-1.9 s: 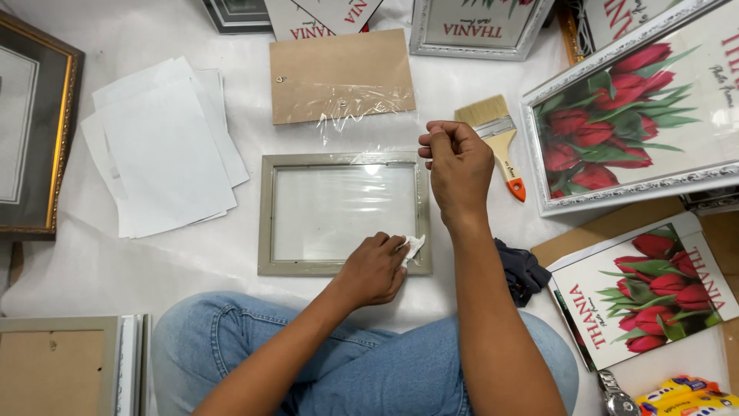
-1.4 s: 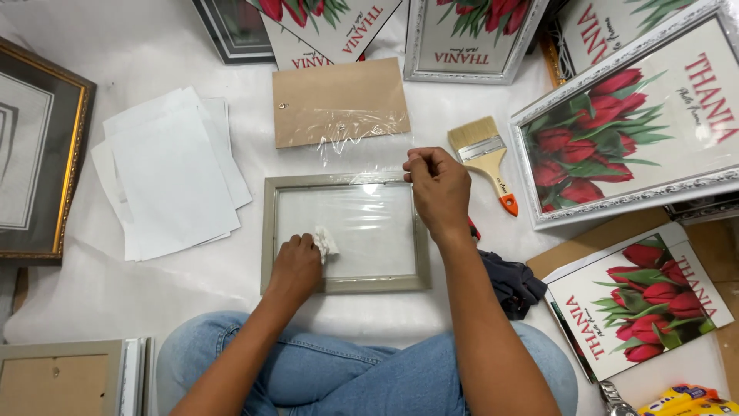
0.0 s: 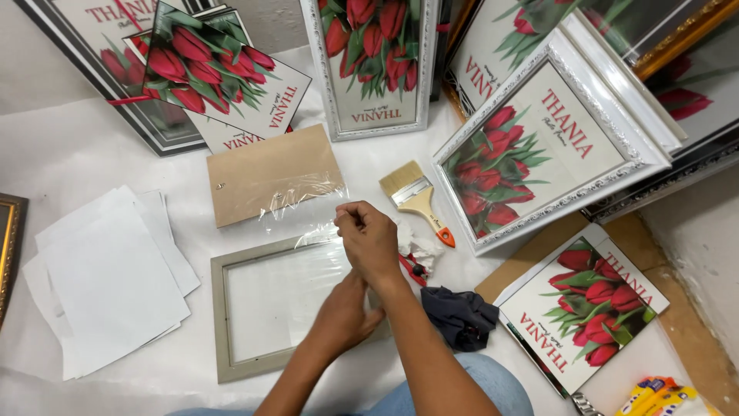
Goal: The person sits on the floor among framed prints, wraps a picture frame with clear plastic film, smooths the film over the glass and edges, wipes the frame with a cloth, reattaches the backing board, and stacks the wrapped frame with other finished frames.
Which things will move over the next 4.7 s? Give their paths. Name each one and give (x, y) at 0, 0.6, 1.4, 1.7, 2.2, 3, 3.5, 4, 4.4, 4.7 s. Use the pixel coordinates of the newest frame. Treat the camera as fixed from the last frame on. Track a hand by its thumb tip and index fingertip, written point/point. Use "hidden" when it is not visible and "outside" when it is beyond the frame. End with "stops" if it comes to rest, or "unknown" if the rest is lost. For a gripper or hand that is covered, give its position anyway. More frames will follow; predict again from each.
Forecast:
tulip print insert sheet: (222, 72) (222, 72) (213, 56) (195, 65) (240, 236) (295, 295) (304, 293) stops
clear plastic film: (305, 210) (268, 203) stops
left hand: (369, 308)/(360, 272) (202, 254)/(182, 244) (207, 241)/(200, 230) (203, 240)/(196, 230) (125, 268)/(183, 240) (226, 287)/(218, 281) (225, 307)/(211, 307) (235, 304)/(219, 308) (239, 310)/(224, 321) (240, 308)/(227, 320)
right hand: (342, 218)/(336, 215) (307, 242)/(316, 224) (251, 72)/(260, 23) (245, 48)/(248, 44) (261, 261)/(237, 254) (350, 272)/(358, 256) (351, 275)/(371, 255) (353, 277)/(373, 256) (354, 272)/(374, 251) (355, 273)/(375, 249)

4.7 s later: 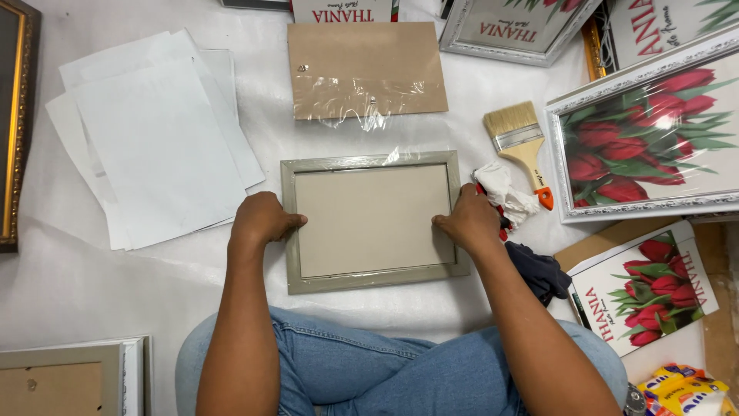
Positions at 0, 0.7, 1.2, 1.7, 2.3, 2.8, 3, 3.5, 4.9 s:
left hand: (299, 223)/(283, 232) (299, 223)/(282, 231) (302, 219)/(279, 219) (301, 216)/(278, 212) (300, 218)/(281, 213) (301, 219)/(281, 212) (301, 218)/(281, 212) (301, 219)/(281, 213) (297, 195)/(271, 191)

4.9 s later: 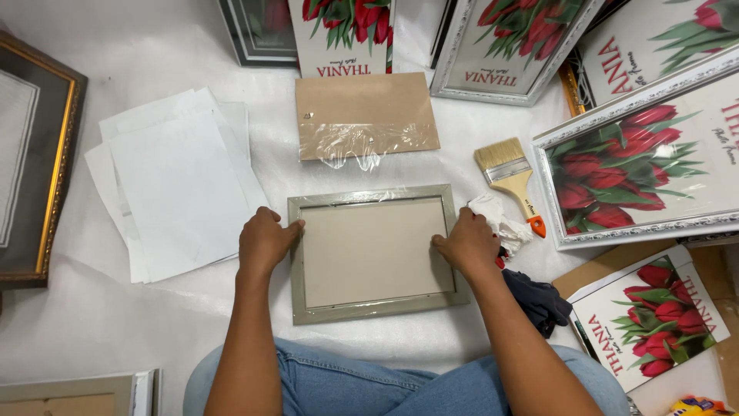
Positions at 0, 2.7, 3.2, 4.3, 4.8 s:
clear plastic film: (366, 154) (357, 246) (355, 248) (369, 234) (387, 243)
right hand: (437, 239)/(462, 221) (391, 277)/(387, 254) (389, 283)/(387, 257) (382, 287)/(380, 264) (392, 287)/(391, 269)

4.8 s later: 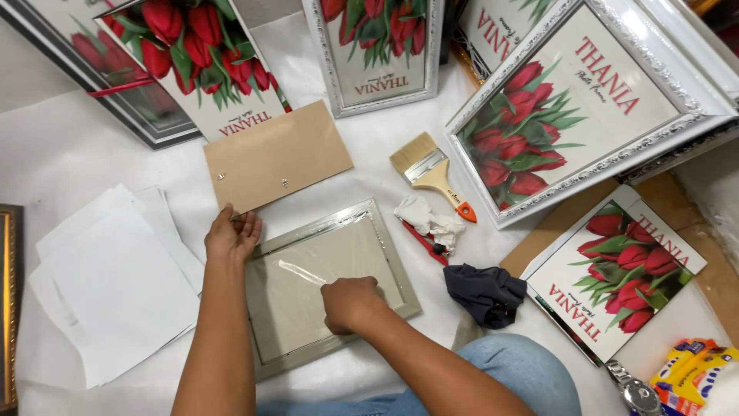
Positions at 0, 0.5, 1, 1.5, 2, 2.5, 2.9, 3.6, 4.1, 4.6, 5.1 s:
brown backing board: (278, 157) (259, 176) (325, 285) (326, 275) (326, 277) (370, 212) (308, 255) (295, 287) (291, 290) (303, 296) (301, 298)
clear plastic film: (318, 275) (314, 285) hidden hidden hidden (302, 293) (314, 300) (323, 331) (320, 334) hidden hidden
left hand: (226, 204)/(234, 214) (194, 232)/(198, 231) (230, 341)/(236, 331) (212, 337)/(224, 332) (218, 334)/(226, 331) (345, 371)/(329, 318) (340, 348)/(343, 330) (330, 345)/(334, 335) (329, 348)/(332, 336) (328, 349)/(330, 344) (330, 347)/(330, 331)
right hand: (335, 316)/(336, 297) (335, 256)/(340, 234) (340, 251)/(345, 223) (350, 242)/(350, 226) (348, 245)/(351, 230) (391, 202)/(392, 193) (311, 247)/(300, 242) (293, 271)/(266, 254) (284, 268)/(263, 256) (291, 274)/(274, 258) (295, 287)/(279, 255)

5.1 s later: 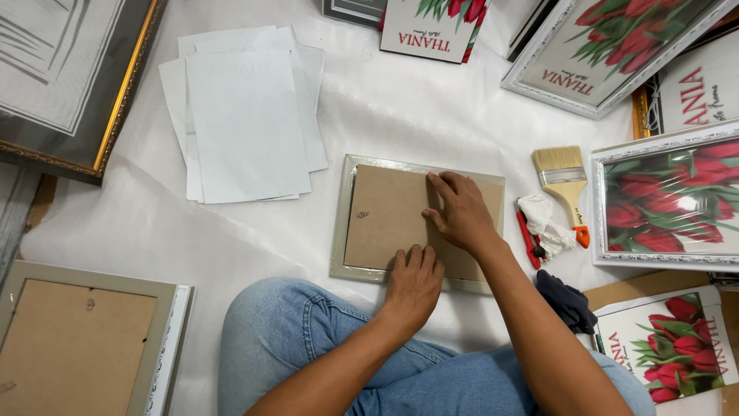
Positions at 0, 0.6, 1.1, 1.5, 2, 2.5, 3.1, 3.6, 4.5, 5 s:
left hand: (432, 275)/(435, 262) (431, 277)/(439, 262) (430, 282)/(441, 259) (428, 282)/(440, 255) (441, 292)/(440, 256) (415, 250)/(405, 211) (360, 214)/(339, 228) (361, 214)/(341, 206) (354, 225)/(347, 202) (364, 237)/(346, 201)
right hand: (428, 210)/(430, 176) (416, 220)/(427, 184) (498, 213)/(504, 204) (500, 242)/(495, 238) (507, 247)/(498, 237) (497, 250)/(493, 239) (494, 230)/(508, 222) (492, 239)/(505, 225) (497, 258)/(486, 228) (480, 262)/(484, 227)

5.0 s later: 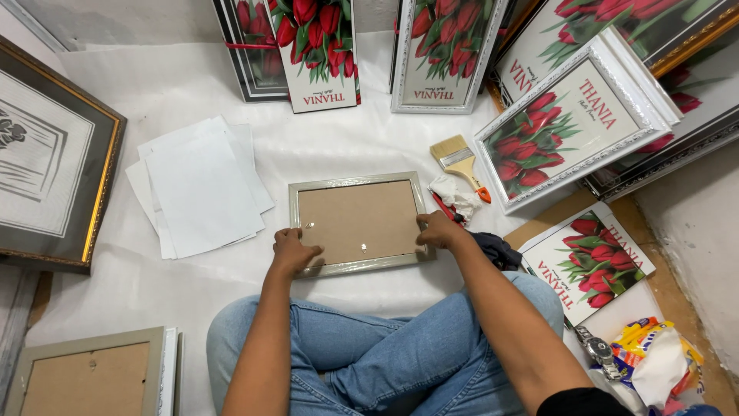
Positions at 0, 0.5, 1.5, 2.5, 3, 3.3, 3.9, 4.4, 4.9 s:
small picture frame with grey-beige back: (358, 223) (359, 221) (361, 222) (400, 192) (400, 191) (393, 186) (349, 170) (337, 179) (341, 176)
brown backing board: (358, 223) (359, 220) (361, 222) (398, 192) (398, 190) (390, 188) hidden hidden hidden
dark navy cloth: (497, 251) (497, 251) (497, 251) (497, 251) (497, 251) (497, 251) (497, 251) (492, 243) (371, 222)
left hand: (318, 252)/(298, 232) (324, 262)/(295, 223) (329, 258)/(300, 226) (350, 213)/(325, 212) (356, 217)/(328, 212) (362, 206)/(329, 204) (362, 171)/(342, 141) (350, 178)/(334, 143) (354, 176)/(338, 142)
right hand: (418, 246)/(415, 220) (404, 256)/(421, 216) (402, 252)/(423, 216) (453, 172)/(459, 163) (444, 169)/(453, 158) (440, 155)/(440, 155) (405, 191)/(403, 181) (484, 246)/(481, 233) (348, 228)/(346, 242)

